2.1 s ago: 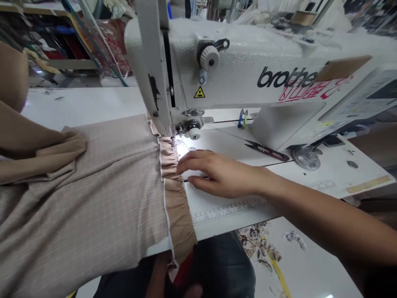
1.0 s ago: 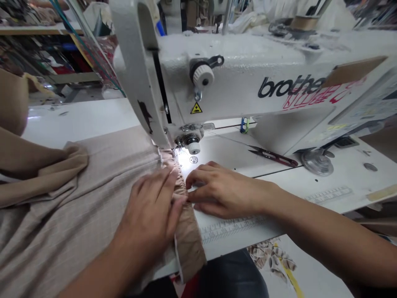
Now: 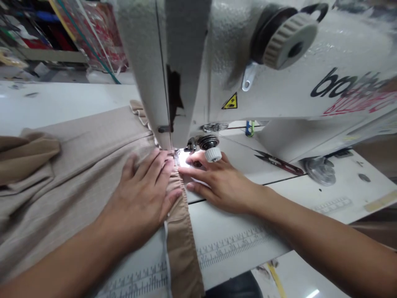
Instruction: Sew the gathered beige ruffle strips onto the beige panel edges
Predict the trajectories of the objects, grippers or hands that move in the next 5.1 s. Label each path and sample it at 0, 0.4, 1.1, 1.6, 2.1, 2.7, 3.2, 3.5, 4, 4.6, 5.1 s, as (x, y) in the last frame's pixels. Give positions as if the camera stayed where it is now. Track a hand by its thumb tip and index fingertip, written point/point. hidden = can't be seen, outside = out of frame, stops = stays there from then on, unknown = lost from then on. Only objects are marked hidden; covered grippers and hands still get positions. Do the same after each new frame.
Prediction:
gathered beige ruffle strip: (179, 217) (176, 199) (181, 221) (177, 186) (181, 212) (178, 211) (175, 212) (176, 216) (175, 221) (171, 256) (171, 256)
beige checked fabric panel: (78, 178) (70, 207) (79, 178) (80, 185) (85, 182) (78, 175) (80, 155) (61, 158) (60, 171) (59, 198) (59, 198)
left hand: (182, 194)/(174, 167) (190, 255)/(200, 253) (183, 192)/(176, 168) (188, 215)/(187, 212) (190, 211)/(190, 209) (186, 204)/(178, 171) (182, 181)/(171, 160) (175, 181)/(168, 158) (179, 200)/(171, 163) (132, 287)/(132, 260) outside
right hand: (188, 184)/(180, 170) (200, 177)/(191, 167) (189, 194)/(178, 183) (196, 174)/(187, 164) (193, 209)/(180, 193) (189, 201)/(179, 190) (187, 181)/(179, 170) (193, 181)/(184, 171) (192, 190)/(183, 177) outside outside

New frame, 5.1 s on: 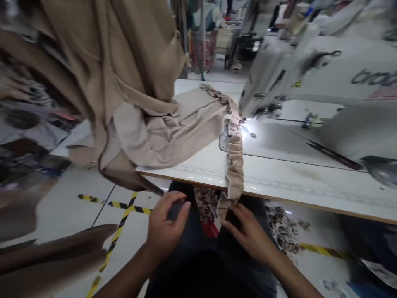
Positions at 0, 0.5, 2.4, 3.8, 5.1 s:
gathered beige ruffle strip: (234, 157) (234, 157) (234, 157) (240, 161) (233, 146)
beige checked fabric panel: (124, 145) (109, 149) (156, 146) (188, 156) (210, 119)
left hand: (182, 199)/(181, 197) (99, 159)/(90, 172) unknown
right hand: (225, 219)/(223, 207) (157, 231)/(152, 221) (191, 148)/(193, 153) (242, 132)/(246, 143) (242, 141)/(239, 131)

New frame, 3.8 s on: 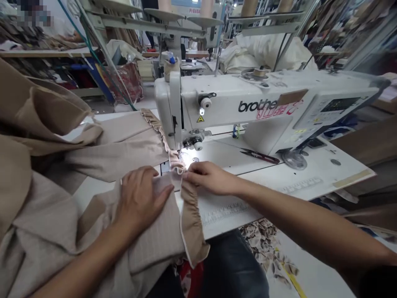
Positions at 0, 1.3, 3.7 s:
gathered beige ruffle strip: (190, 207) (182, 179) (191, 193)
beige checked fabric panel: (118, 236) (139, 169) (129, 205)
left hand: (172, 181)/(161, 172) (173, 174)/(182, 166) (177, 175)/(177, 159)
right hand: (179, 173)/(189, 182) (187, 177)/(182, 164) (192, 158)/(191, 148)

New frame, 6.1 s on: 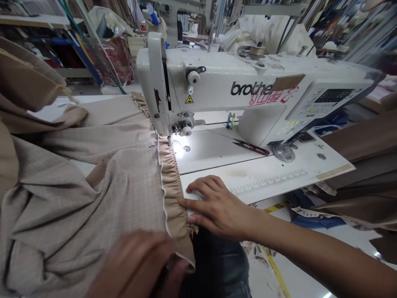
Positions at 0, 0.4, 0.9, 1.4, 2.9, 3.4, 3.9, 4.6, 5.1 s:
gathered beige ruffle strip: (172, 195) (174, 191) (173, 191) (173, 187) (170, 194) (174, 202) (174, 192) (173, 185) (173, 183)
beige checked fabric panel: (99, 207) (108, 187) (113, 170) (115, 165) (89, 210) (92, 206) (100, 199) (110, 173) (108, 168)
left hand: (186, 255)/(186, 244) (175, 183)/(171, 162) (175, 170)/(172, 153) (170, 157)/(169, 146) outside unknown
right hand: (187, 220)/(179, 203) (186, 219)/(177, 202) (181, 197)/(175, 182) (177, 175)/(171, 162) (217, 227)/(213, 221) (184, 210)/(170, 183) (183, 190)/(175, 178) (178, 176)/(172, 167) (186, 155)/(181, 155)

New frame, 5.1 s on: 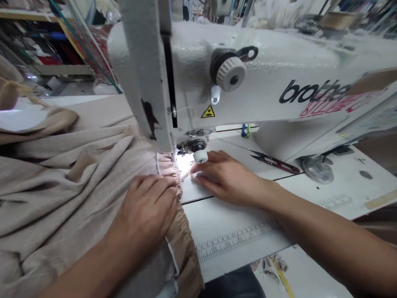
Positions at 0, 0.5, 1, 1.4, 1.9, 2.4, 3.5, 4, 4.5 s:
gathered beige ruffle strip: (179, 222) (179, 221) (182, 217) (184, 212) (177, 217) (174, 222) (177, 218) (178, 219) (174, 242)
beige checked fabric panel: (84, 207) (88, 195) (82, 197) (82, 195) (87, 191) (87, 191) (84, 193) (76, 197) (77, 214)
left hand: (175, 193)/(179, 192) (176, 195)/(180, 194) (179, 210)/(185, 204) (180, 204)/(189, 204) (178, 194)/(182, 195) (176, 199)/(181, 195) (182, 200)/(177, 172) (170, 201)/(165, 168) unknown
right hand: (195, 177)/(188, 176) (182, 199)/(180, 184) (186, 198)/(176, 188) (194, 183)/(182, 174) (197, 186)/(186, 186) (189, 188)/(187, 182) (184, 195)/(176, 185) (184, 227)/(174, 204) outside/(191, 262)

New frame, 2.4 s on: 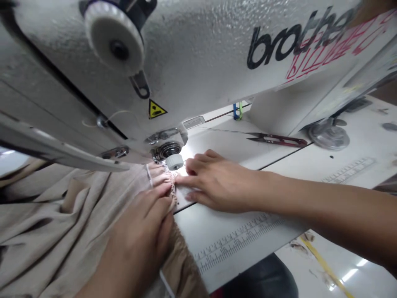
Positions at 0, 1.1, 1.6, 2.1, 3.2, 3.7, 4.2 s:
gathered beige ruffle strip: (176, 232) (178, 227) (177, 229) (168, 264) (182, 268) (181, 261) (179, 253)
beige checked fabric panel: (74, 223) (76, 225) (65, 232) (77, 246) stops
left hand: (171, 208)/(177, 202) (180, 206)/(170, 178) (165, 213)/(154, 177) unknown
right hand: (185, 193)/(183, 185) (180, 201)/(171, 191) (182, 239)/(170, 215) outside/(189, 284) (167, 212)/(157, 187) (230, 292)/(206, 254) outside/(196, 264)

